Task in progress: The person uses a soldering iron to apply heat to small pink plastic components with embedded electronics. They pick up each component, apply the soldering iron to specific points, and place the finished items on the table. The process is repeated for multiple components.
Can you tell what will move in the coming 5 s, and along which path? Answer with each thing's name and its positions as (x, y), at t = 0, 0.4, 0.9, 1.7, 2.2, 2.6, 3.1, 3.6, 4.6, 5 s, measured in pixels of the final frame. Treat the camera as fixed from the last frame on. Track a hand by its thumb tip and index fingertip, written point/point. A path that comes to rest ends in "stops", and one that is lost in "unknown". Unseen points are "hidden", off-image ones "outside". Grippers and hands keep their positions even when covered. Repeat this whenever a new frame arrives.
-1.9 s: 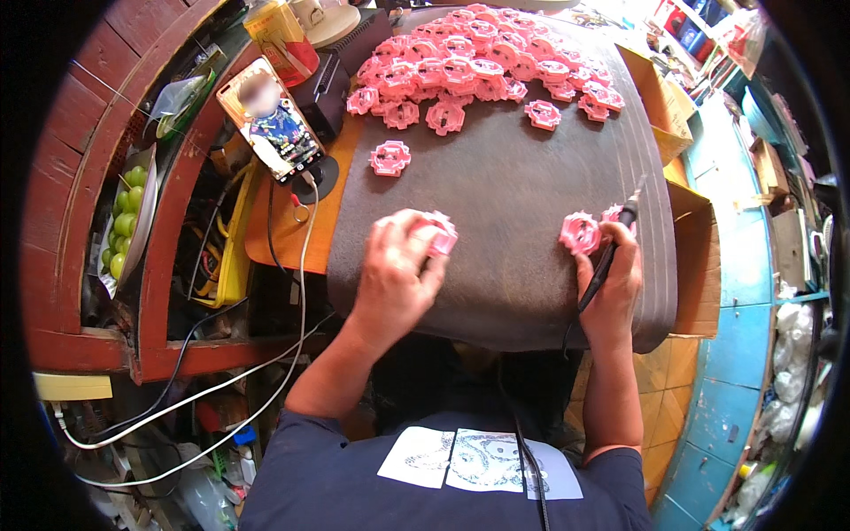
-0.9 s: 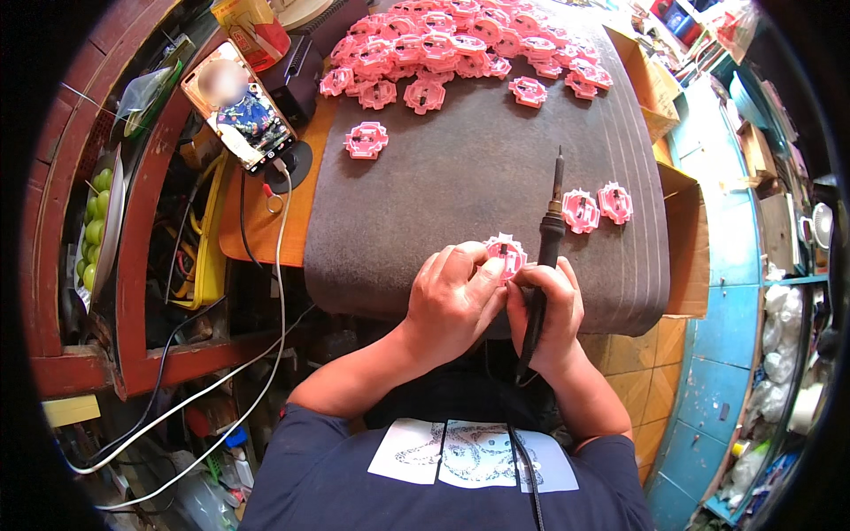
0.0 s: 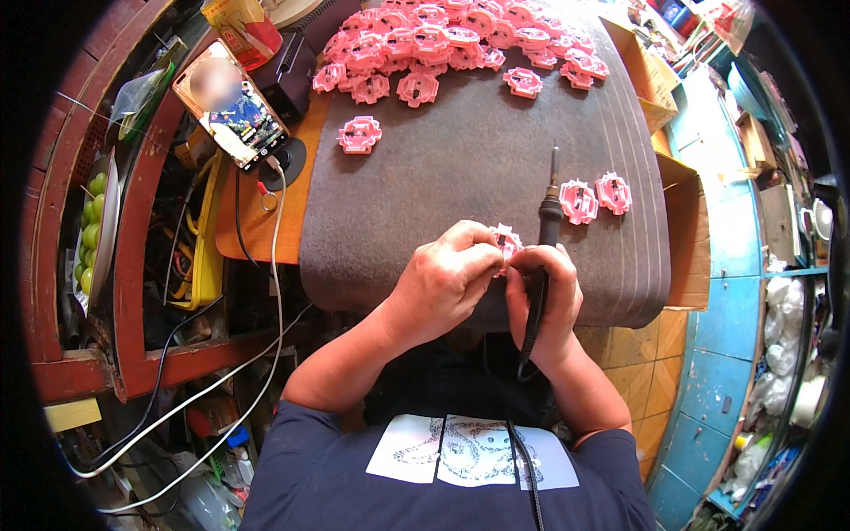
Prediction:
black soldering iron: (549, 239) (543, 254) (585, 289) (558, 339) (557, 340) (560, 339) (576, 320) (555, 241) (547, 244) (538, 232)
right hand: (511, 273)/(527, 254) (503, 288)/(517, 275) (554, 351)/(585, 293) (538, 360)/(558, 333) (537, 359)/(555, 334) (542, 360)/(560, 333) (551, 345)/(574, 323) (511, 277)/(538, 235) (502, 278)/(525, 240) (502, 275)/(519, 226)

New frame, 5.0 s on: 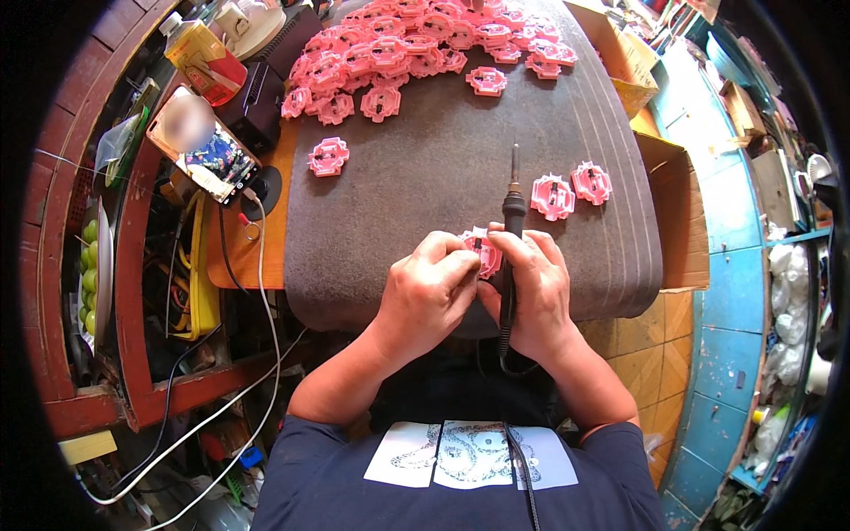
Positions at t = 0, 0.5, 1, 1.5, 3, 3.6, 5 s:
black soldering iron: (513, 234) (511, 234) (525, 218) (561, 243) (523, 255) (558, 275) (552, 332)
pink plastic component: (479, 252) (479, 252) (494, 227) (559, 194) stops
pink plastic component: (328, 157) (328, 157) (328, 157) (456, 238) (485, 247) stops
left hand: (475, 274)/(477, 260) (472, 272)/(478, 259) (355, 190)/(345, 169) (457, 257)/(458, 232) (487, 268)/(488, 255) (483, 268)/(484, 258) (477, 268)/(480, 261)
right hand: (482, 280)/(491, 230) (481, 280)/(489, 230) (499, 246)/(505, 201) (523, 259)/(544, 224) (491, 294)/(498, 267) (528, 309)/(545, 272) (539, 343)/(549, 317)

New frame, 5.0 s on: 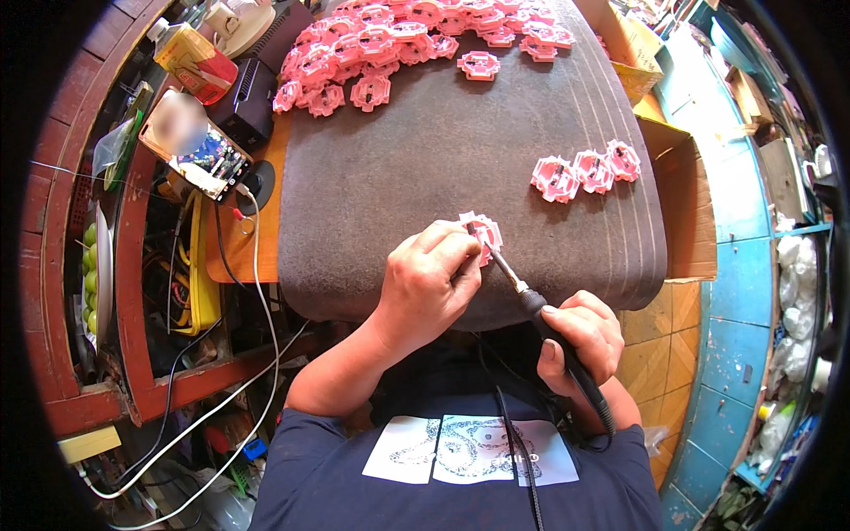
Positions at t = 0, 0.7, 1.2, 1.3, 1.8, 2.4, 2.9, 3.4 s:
black soldering iron: (547, 325) (546, 327) (549, 327) (552, 325) (563, 274) (528, 215) (516, 215) (513, 217)
right hand: (534, 336)/(544, 309) (534, 336)/(543, 312) (536, 341)/(547, 312) (539, 343)/(552, 310) (535, 307)/(546, 277) (490, 265)/(494, 217) (482, 273)/(485, 219) (483, 270)/(483, 217)

